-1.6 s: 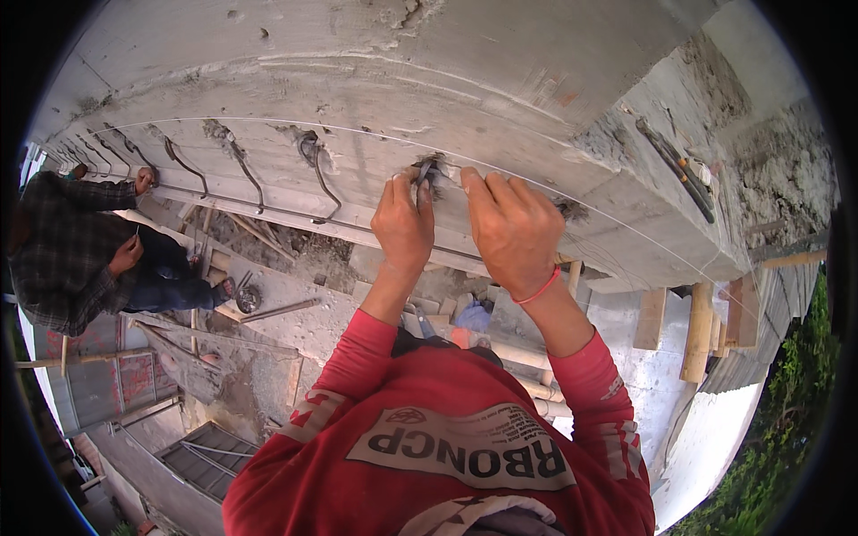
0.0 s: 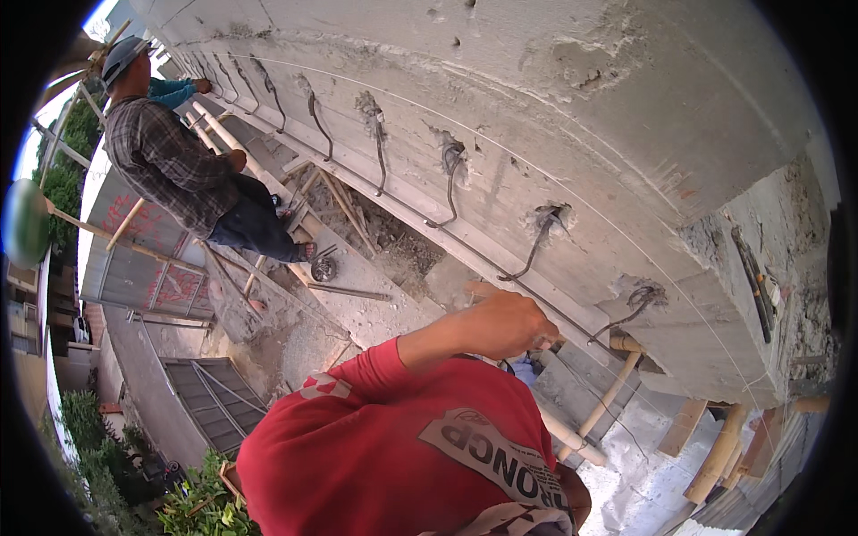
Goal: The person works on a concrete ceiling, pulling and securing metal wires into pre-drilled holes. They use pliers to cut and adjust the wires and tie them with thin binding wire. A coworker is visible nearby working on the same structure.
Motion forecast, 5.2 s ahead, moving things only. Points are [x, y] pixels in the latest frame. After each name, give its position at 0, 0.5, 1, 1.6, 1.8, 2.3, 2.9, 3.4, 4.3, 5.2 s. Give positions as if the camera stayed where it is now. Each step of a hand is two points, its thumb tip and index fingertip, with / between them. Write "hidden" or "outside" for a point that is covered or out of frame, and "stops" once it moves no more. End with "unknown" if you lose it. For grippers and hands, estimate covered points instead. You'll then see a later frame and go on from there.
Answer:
thin binding wire: hidden [547, 366] [524, 361] [551, 393] [557, 394] [582, 367] [503, 395] [486, 367] [539, 378] [579, 373]
left hand: [534, 343]/[533, 337] [542, 366]/[541, 366] [513, 352]/[504, 356] [543, 367]/[538, 378] [557, 368]/[550, 381] [570, 346]/[568, 355] [496, 356]/[495, 356] [480, 329]/[484, 332] [509, 337]/[515, 340] [557, 349]/[555, 351]
right hand: [557, 473]/[557, 464] [552, 389]/[559, 371] [539, 394]/[542, 374] [568, 404]/[554, 402] [568, 409]/[555, 410] [596, 381]/[591, 373] [513, 419]/[506, 416] [500, 395]/[494, 388] [565, 412]/[554, 413] [595, 389]/[585, 379]

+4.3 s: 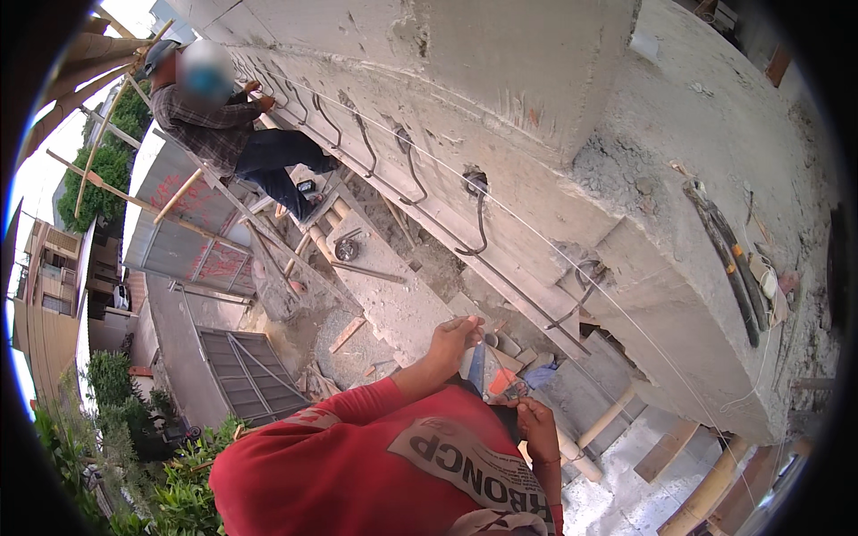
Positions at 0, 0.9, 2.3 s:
thin binding wire: [499, 364] [521, 360] [493, 227]
left hand: [473, 316]/[482, 322] [497, 328]/[499, 331] [468, 202]/[477, 210]
right hand: [520, 407]/[509, 406] [537, 382]/[529, 369] [517, 267]/[504, 237]

